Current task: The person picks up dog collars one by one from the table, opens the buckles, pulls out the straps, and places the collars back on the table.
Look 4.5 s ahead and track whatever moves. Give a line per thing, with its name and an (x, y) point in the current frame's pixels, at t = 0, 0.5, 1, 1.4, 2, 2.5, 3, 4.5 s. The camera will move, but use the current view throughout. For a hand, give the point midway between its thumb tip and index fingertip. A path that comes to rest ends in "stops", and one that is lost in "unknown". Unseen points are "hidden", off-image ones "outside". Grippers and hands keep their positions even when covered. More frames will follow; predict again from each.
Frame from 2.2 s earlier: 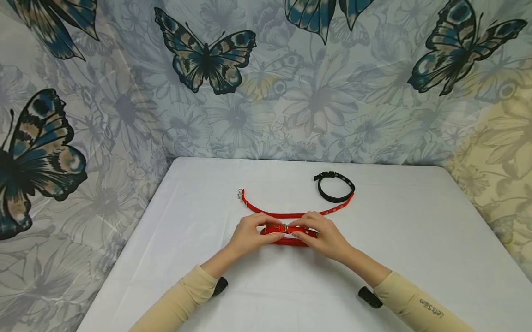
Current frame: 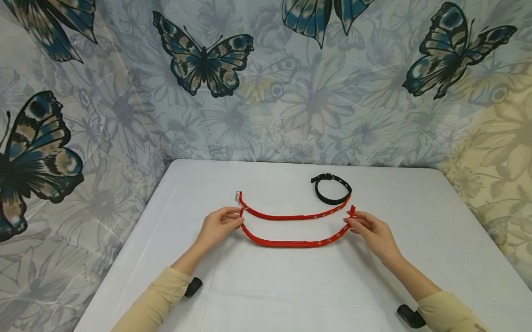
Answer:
black dog collar: (332, 189) (332, 189) (332, 189) (332, 189) (332, 189) (332, 189) (332, 189) (321, 191)
left hand: (249, 216) (243, 221) (245, 224) (247, 225) (251, 214) (288, 207) (323, 199) (320, 195)
right hand: (357, 219) (368, 219) (361, 224) (359, 223) (358, 212) (352, 203) (364, 194) (346, 191)

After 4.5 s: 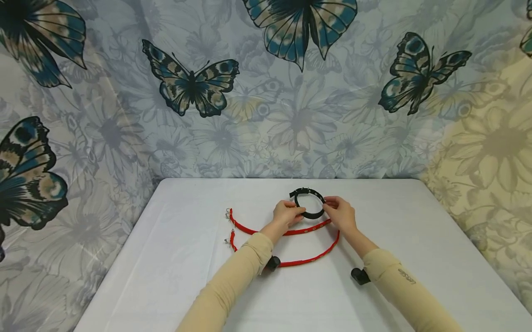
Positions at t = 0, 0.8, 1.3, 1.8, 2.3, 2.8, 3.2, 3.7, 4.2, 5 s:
black dog collar: (308, 203) (297, 210) (292, 224) (285, 247) (282, 266) (283, 274) stops
left hand: (308, 207) (292, 221) (287, 239) (278, 263) (272, 282) (272, 288) (272, 288) (271, 287) stops
right hand: (333, 202) (319, 220) (312, 233) (304, 260) (300, 281) (301, 286) (304, 283) (307, 286) (307, 285) (307, 279)

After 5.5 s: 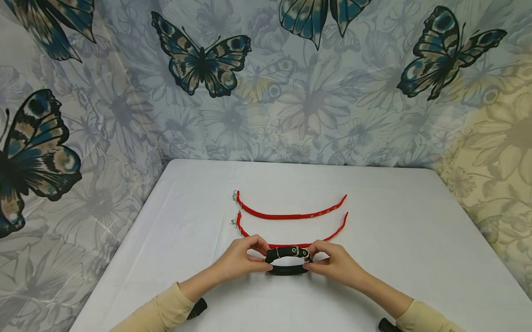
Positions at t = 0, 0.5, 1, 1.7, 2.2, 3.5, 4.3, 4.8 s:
left hand: (277, 262) (277, 263) (277, 263) (280, 259) (280, 260) (288, 260) stops
right hand: (313, 265) (313, 264) (312, 261) (311, 261) (309, 255) (297, 258) stops

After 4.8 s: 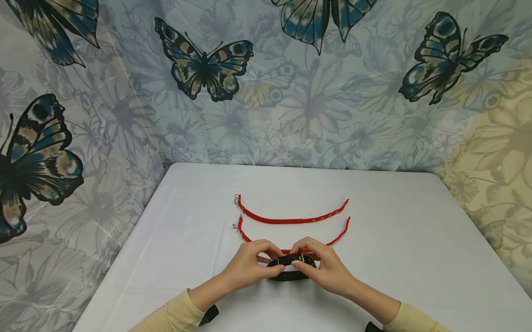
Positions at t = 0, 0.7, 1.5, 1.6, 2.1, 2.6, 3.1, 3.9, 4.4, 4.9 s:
black dog collar: (291, 267) (290, 267) (289, 266) (289, 266) (289, 266) (285, 267) (283, 266) (284, 267) (282, 265) (280, 264)
left hand: (290, 265) (291, 266) (288, 265) (287, 264) (287, 264) (291, 262) (291, 262) (294, 262) (291, 262) (285, 255)

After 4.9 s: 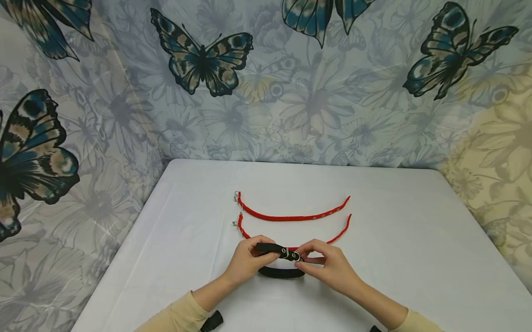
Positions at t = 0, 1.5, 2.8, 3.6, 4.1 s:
black dog collar: (280, 263) (283, 264) (284, 264) (286, 266) (288, 271)
left hand: (285, 254) (279, 256) (278, 254) (277, 254) (270, 251)
right hand: (304, 262) (305, 261) (304, 259) (304, 259) (314, 255)

